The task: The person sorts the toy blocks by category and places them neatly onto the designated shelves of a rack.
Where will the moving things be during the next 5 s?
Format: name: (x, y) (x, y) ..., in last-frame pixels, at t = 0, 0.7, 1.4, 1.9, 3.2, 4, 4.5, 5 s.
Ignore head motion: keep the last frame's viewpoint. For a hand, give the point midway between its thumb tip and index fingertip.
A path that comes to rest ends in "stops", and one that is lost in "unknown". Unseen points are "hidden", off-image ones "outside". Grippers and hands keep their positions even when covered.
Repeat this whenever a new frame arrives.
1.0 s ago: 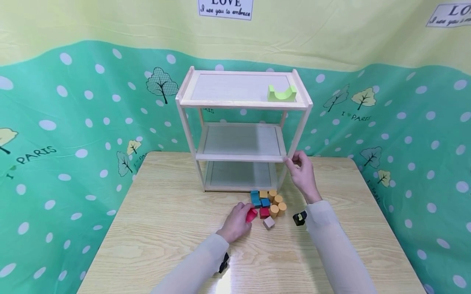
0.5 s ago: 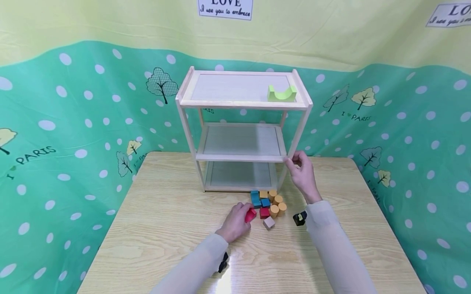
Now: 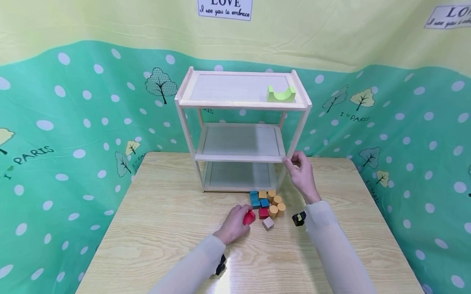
red arch block: (249, 218) (247, 215) (245, 203) (245, 199) (243, 184) (242, 165) (240, 149) (241, 135)
left hand: (247, 219) (246, 217) (244, 204) (244, 201) (243, 184) (242, 166) (240, 149) (242, 134)

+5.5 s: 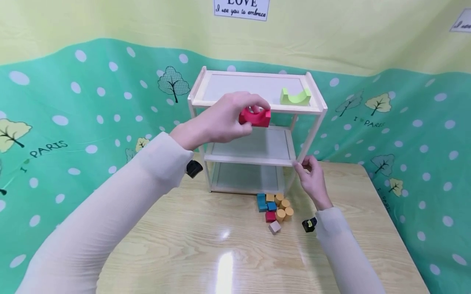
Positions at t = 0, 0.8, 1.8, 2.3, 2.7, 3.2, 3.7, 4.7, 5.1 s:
red arch block: (255, 119) (254, 103) (256, 98) stops
left hand: (258, 117) (254, 101) (257, 95) (258, 93) (258, 94) (259, 95) (258, 94) (250, 90) (243, 87)

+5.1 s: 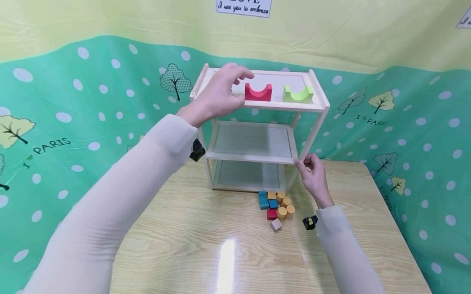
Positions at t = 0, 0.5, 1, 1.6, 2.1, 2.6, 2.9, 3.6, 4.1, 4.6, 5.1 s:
left hand: (245, 84) (236, 92) (236, 110) (243, 143) (249, 161) (253, 177) (253, 184) (254, 191) (256, 195) (260, 198) (264, 200)

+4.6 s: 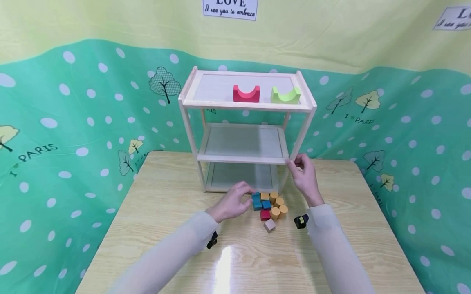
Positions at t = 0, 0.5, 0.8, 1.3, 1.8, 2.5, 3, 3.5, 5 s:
blue arch block: (257, 201) (257, 201) (256, 201) (256, 200) (257, 199) (257, 201) (257, 202) (256, 203) (253, 210)
left hand: (252, 199) (256, 200) (257, 201) (258, 201) (258, 201) (258, 203) (257, 202) (257, 203) (248, 208)

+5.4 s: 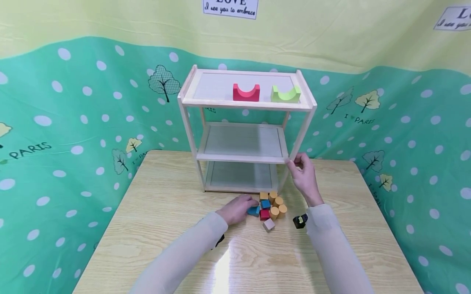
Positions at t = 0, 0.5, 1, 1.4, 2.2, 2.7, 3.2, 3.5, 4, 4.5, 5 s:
blue arch block: (253, 211) (253, 211) (253, 212) (251, 212) (245, 213) (237, 212) (232, 208) (228, 204) (223, 197) (217, 189) (215, 179)
left hand: (249, 209) (250, 211) (250, 212) (248, 212) (243, 213) (235, 212) (228, 208) (225, 204) (220, 198) (214, 189) (213, 179)

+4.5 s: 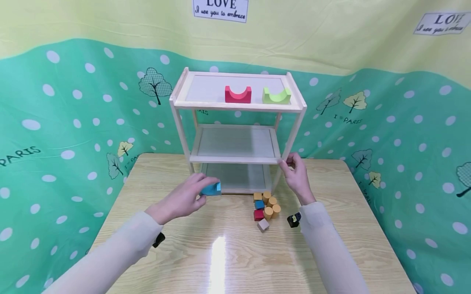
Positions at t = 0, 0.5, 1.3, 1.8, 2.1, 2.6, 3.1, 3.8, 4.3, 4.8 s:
blue arch block: (210, 190) (208, 180) (200, 163) (196, 147) (195, 135) (195, 110) (197, 98) stops
left hand: (208, 190) (207, 180) (199, 162) (194, 145) (193, 133) (192, 106) (195, 93) stops

